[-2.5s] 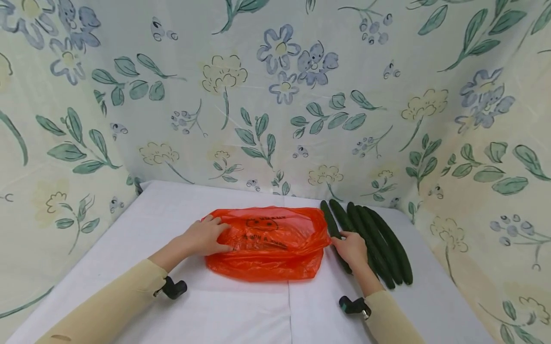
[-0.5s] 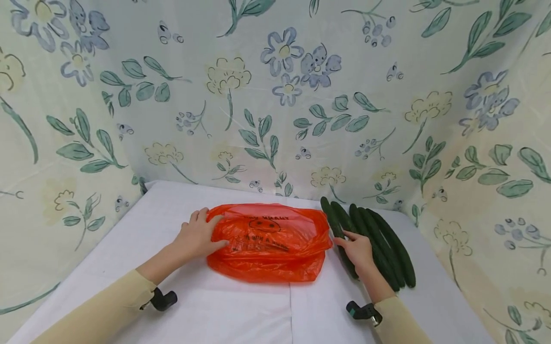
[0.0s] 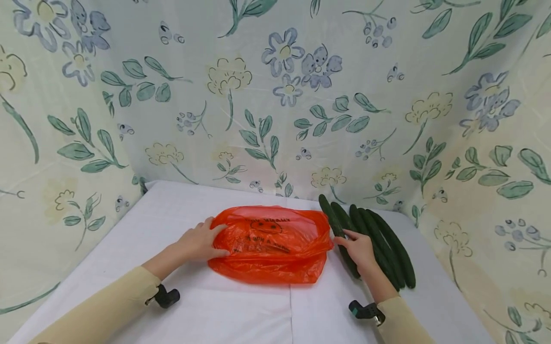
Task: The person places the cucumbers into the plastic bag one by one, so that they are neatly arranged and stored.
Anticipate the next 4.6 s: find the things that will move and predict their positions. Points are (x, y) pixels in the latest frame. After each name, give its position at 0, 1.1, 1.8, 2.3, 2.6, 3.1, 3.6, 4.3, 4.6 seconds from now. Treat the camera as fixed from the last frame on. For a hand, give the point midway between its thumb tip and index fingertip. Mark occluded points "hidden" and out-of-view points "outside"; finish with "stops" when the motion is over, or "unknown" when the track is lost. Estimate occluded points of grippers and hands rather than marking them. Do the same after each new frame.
green cucumber: (340, 235) (335, 217) (293, 211) (277, 224) stops
right hand: (344, 235) (333, 214) (297, 215) (284, 227) (281, 228) (277, 228) (282, 229) (302, 235) (305, 235)

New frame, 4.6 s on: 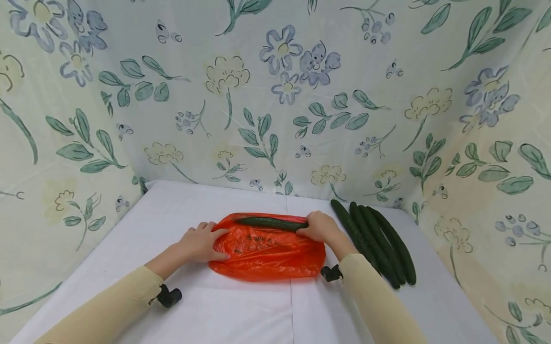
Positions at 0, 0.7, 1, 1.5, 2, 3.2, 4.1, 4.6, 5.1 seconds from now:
right hand: (305, 233) (311, 230) (314, 231) (315, 230) (314, 242) (325, 232) (361, 229) (358, 232) (363, 234)

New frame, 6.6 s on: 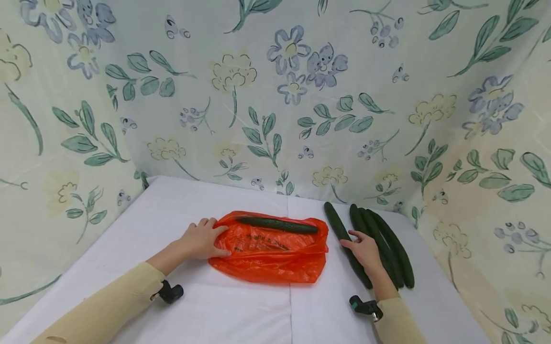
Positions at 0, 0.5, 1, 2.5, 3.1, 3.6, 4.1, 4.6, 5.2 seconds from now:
green cucumber: (348, 245) (347, 243) (347, 244) (340, 228) (324, 225) (304, 224) (287, 230) (278, 229) (275, 228)
right hand: (350, 237) (350, 240) (351, 241) (341, 226) (324, 226) (307, 227) (293, 233) (283, 231) (280, 232)

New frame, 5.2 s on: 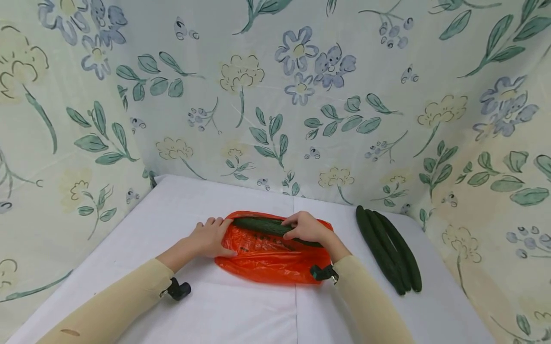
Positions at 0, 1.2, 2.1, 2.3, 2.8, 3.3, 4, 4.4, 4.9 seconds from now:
right hand: (285, 233) (316, 247) (321, 243) (322, 244) (322, 239) (316, 243) (319, 239) (319, 234) (320, 229)

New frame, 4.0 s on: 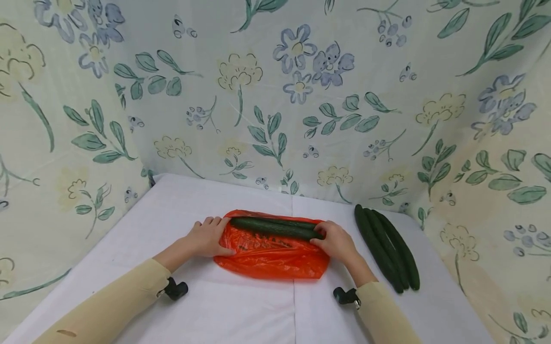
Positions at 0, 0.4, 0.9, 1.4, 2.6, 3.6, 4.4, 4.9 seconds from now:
right hand: (317, 238) (317, 232) (319, 228) (320, 230) (339, 230) (372, 227) (380, 238) (377, 239)

